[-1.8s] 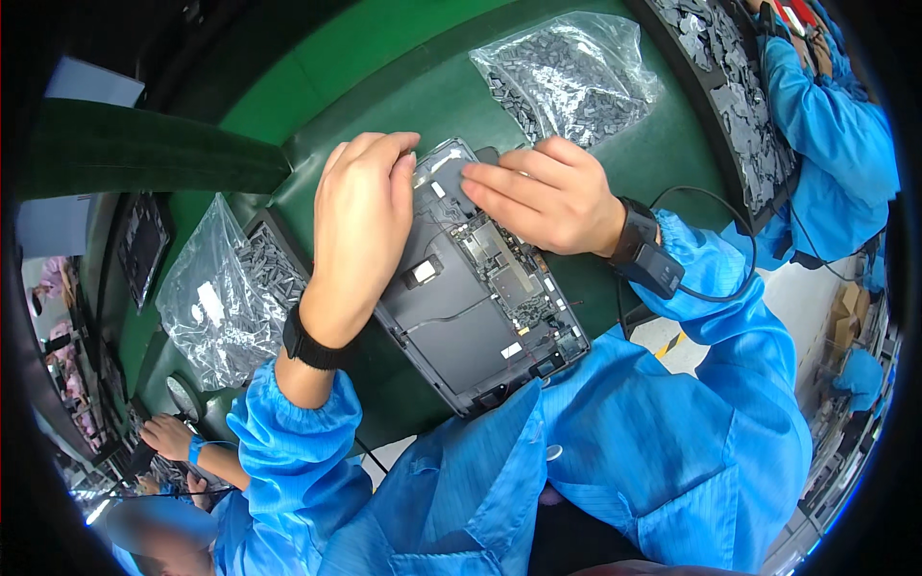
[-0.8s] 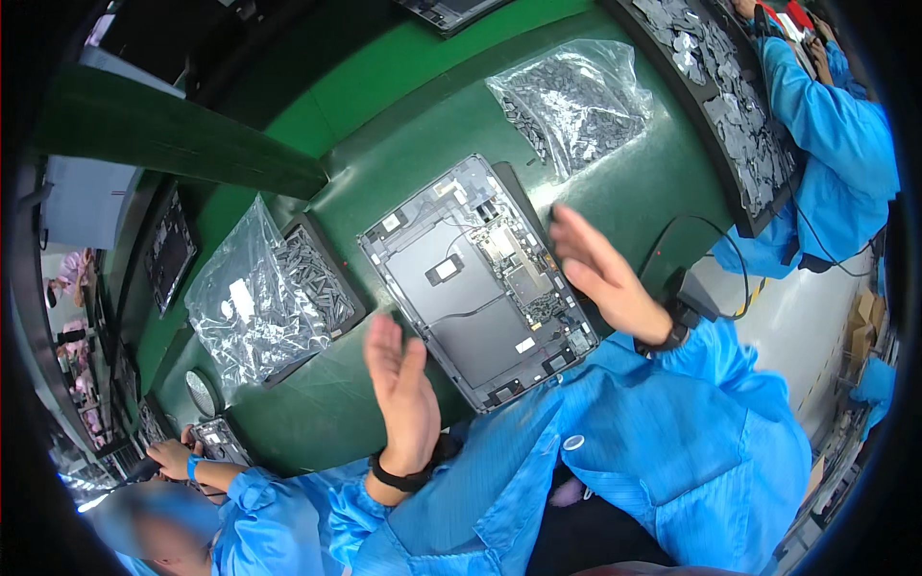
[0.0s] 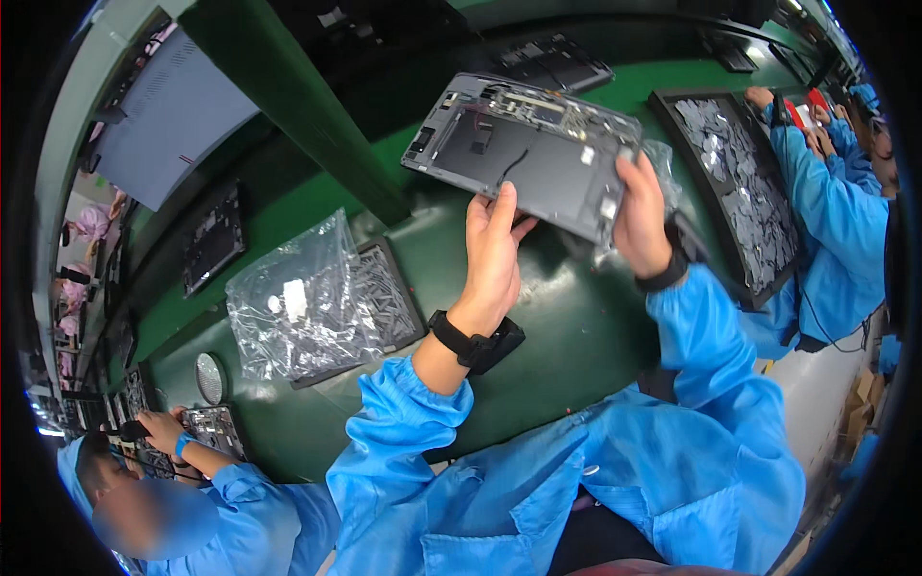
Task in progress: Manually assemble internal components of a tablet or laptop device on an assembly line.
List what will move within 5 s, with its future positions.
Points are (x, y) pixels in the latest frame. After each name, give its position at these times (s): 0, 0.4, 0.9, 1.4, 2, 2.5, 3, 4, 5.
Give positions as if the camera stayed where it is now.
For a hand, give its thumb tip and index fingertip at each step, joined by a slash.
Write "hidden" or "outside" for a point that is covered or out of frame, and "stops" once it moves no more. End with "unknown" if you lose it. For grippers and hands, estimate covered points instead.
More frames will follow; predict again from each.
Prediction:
gray tablet chassis: (521, 156) (411, 109) (339, 191) stops
gray tablet chassis: (555, 65) (555, 65) (534, 81) (527, 102) (528, 330) stops
flat gray cover plate: hidden hidden hidden hidden (557, 247) (559, 282) (555, 290) stops
small gray button strip: hidden hidden hidden hidden hidden hidden hidden (375, 295) (518, 313)
small dark button piece: hidden hidden hidden hidden hidden hidden hidden (594, 223) (563, 217)
left hand: (509, 191)/(509, 180) (515, 256)/(511, 239) (515, 245)/(519, 231) (490, 139)/(513, 138) (457, 332)/(480, 324) (396, 313)/(394, 309) (381, 304)/(376, 301) (372, 303)/(371, 296) (506, 328)/(511, 312)
right hand: (617, 159)/(608, 133) (437, 88)/(439, 85) (568, 64)/(591, 61) (585, 120)/(593, 104) (600, 252)/(590, 231) (588, 306)/(573, 283) (611, 223)/(611, 217) (600, 228)/(603, 219) (570, 227)/(567, 217)

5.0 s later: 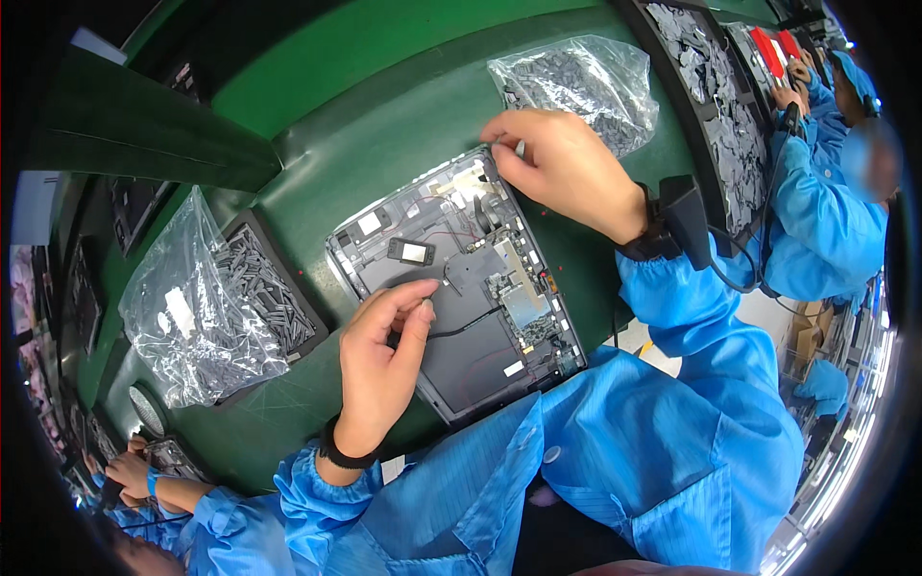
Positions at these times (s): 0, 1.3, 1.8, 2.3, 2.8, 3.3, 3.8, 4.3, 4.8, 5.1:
flat gray cover plate: (474, 271) (474, 271) (474, 271) (474, 271) (474, 271) (474, 271) (477, 271) (487, 221) (486, 213) (478, 183)
small gray button strip: (436, 285) (457, 281) (446, 166) (445, 163) (443, 163) (444, 162) hidden hidden hidden hidden
left hand: (423, 310)/(426, 285) (455, 296)/(422, 238) (425, 191)/(425, 173) (433, 172)/(428, 165) (432, 178)/(426, 175) (431, 192)/(430, 187) (447, 290)/(435, 264) (462, 206)/(459, 189) (462, 195)/(462, 189) (424, 170)/(424, 154)
right hand: (497, 158)/(492, 142) (476, 282)/(453, 276) (482, 166)/(478, 153) (470, 165)/(475, 161) (476, 167)/(480, 157) (474, 166)/(471, 153) (492, 275)/(478, 241) (520, 243)/(502, 229) (506, 253)/(499, 241) (489, 215)/(485, 205)

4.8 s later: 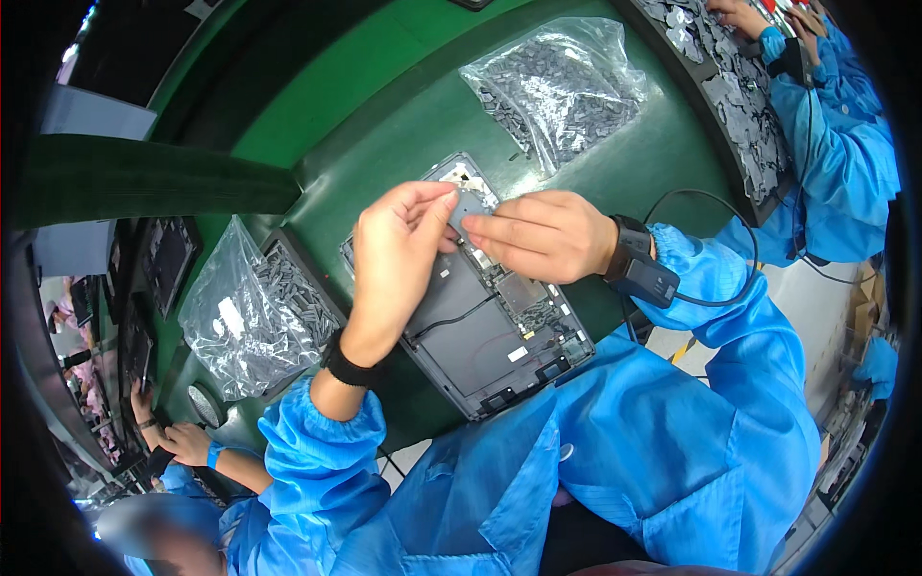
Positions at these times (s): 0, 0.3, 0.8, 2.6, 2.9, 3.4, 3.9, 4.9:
gray tablet chassis: (467, 288) (467, 288) (467, 288) (466, 301) (469, 259) (273, 55) (203, 161) (203, 161)
gray tablet chassis: hidden hidden hidden outside outside outside outside (355, 42)
flat gray cover plate: (465, 210) (458, 184) (458, 177) (450, 185) hidden hidden hidden hidden
left hand: (449, 196)/(453, 191) (414, 179)/(415, 165) (425, 182)/(422, 174) (412, 347)/(392, 311) (404, 277)/(418, 255) (415, 194)/(414, 165) (463, 234)/(465, 207) (353, 70)/(370, 70)
right hand: (498, 245)/(485, 234) (480, 211)/(473, 203) (484, 207)/(475, 197) (558, 271)/(540, 215) (649, 259)/(623, 197) outside outside (461, 4)/(452, 21)

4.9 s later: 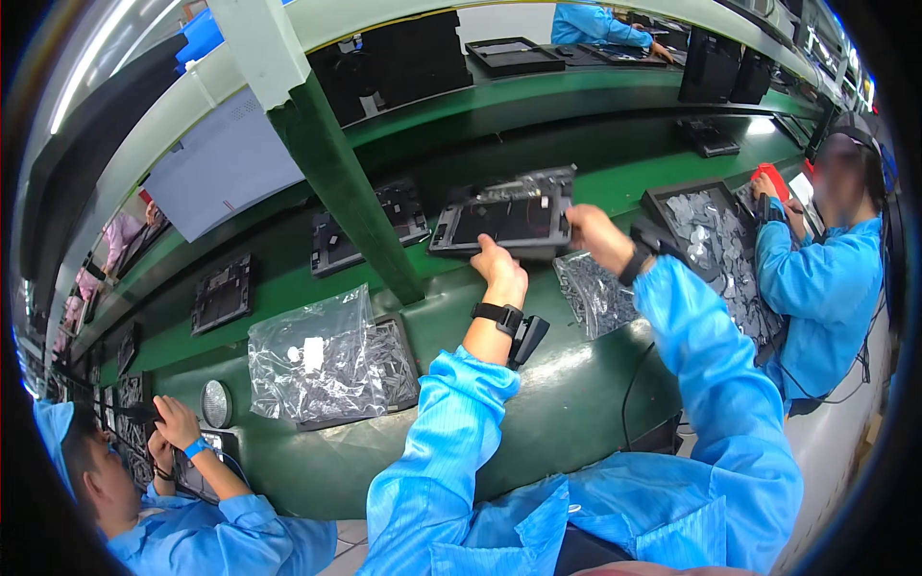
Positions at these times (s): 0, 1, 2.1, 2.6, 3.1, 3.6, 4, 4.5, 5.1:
gray tablet chassis: (504, 216) (517, 394) stops
small gray button strip: hidden hidden hidden (380, 350) (418, 378) (508, 387) (508, 387) (506, 381) (522, 360)
small dark button piece: hidden hidden hidden (577, 304) (567, 297) (556, 305) (543, 312) (549, 311) hidden
left hand: (481, 231)/(488, 236) (476, 409)/(477, 406) (384, 383)/(382, 377) (374, 362)/(375, 354) (411, 379)/(412, 367) (500, 386)/(504, 384) (500, 387)/(505, 381) (498, 381)/(501, 379) (515, 368)/(516, 357)
right hand: (564, 212)/(555, 222) (552, 338)/(547, 321) (580, 304)/(580, 302) (578, 311)/(581, 306) (575, 300)/(574, 298) (562, 304)/(557, 306) (550, 313)/(550, 307) (555, 320)/(555, 314) (530, 368)/(531, 359)

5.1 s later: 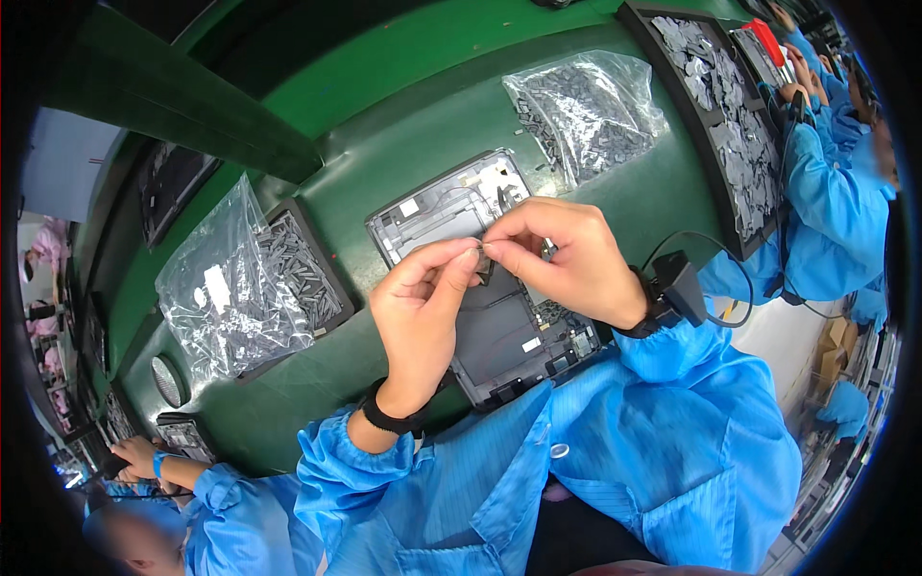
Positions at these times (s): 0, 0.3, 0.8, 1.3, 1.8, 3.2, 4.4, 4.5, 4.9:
flat gray cover plate: (525, 253) (525, 253) (525, 253) (525, 253) (525, 253) (513, 219) (498, 171) stops
small gray button strip: (480, 245) (495, 253) (508, 200) (478, 163) (481, 159) hidden hidden hidden hidden
left hand: (470, 259)/(469, 239) (485, 261)/(484, 234) (488, 240)/(493, 198) (458, 179)/(459, 164) (471, 171)/(461, 174) (509, 207)/(514, 199) (467, 173)/(468, 160) (454, 215)/(452, 164) (416, 331)/(368, 289)
right hand: (494, 256)/(492, 241) (507, 266)/(502, 255) (517, 241)/(511, 224) (514, 170)/(517, 164) (501, 165)/(507, 157) (550, 240)/(537, 222) (519, 210)/(507, 190) (522, 216)/(505, 189) (534, 227)/(508, 185)

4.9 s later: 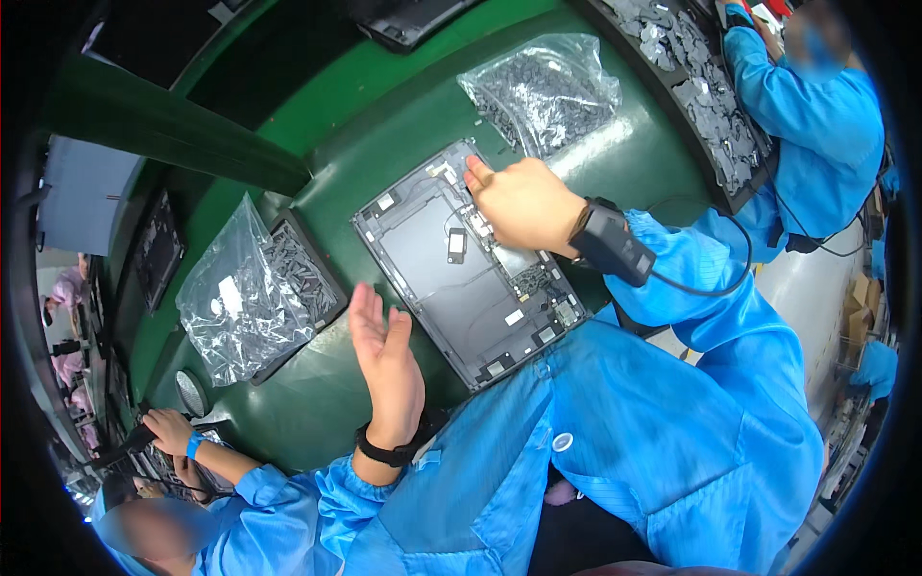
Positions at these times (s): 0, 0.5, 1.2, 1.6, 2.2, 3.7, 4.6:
gray tablet chassis: (467, 265) (462, 243) (259, 105) (209, 141) stops
gray tablet chassis: (412, 19) (412, 19) (412, 19) (412, 19) (394, 42) (459, 262) (459, 262)
small dark button piece: hidden hidden hidden hidden hidden (480, 120) (452, 151)
left hand: (404, 313)/(361, 280) (407, 256)/(399, 242) (401, 169)/(394, 155) (423, 142)/(418, 132) (367, 68)/(394, 67) (296, 296)/(291, 291) (289, 283)/(306, 283)
right hand: (510, 208)/(480, 172) (606, 198)/(603, 139) (320, 72)/(313, 70) outside (458, 28)/(476, 17) (493, 126)/(492, 121) (460, 146)/(463, 141)

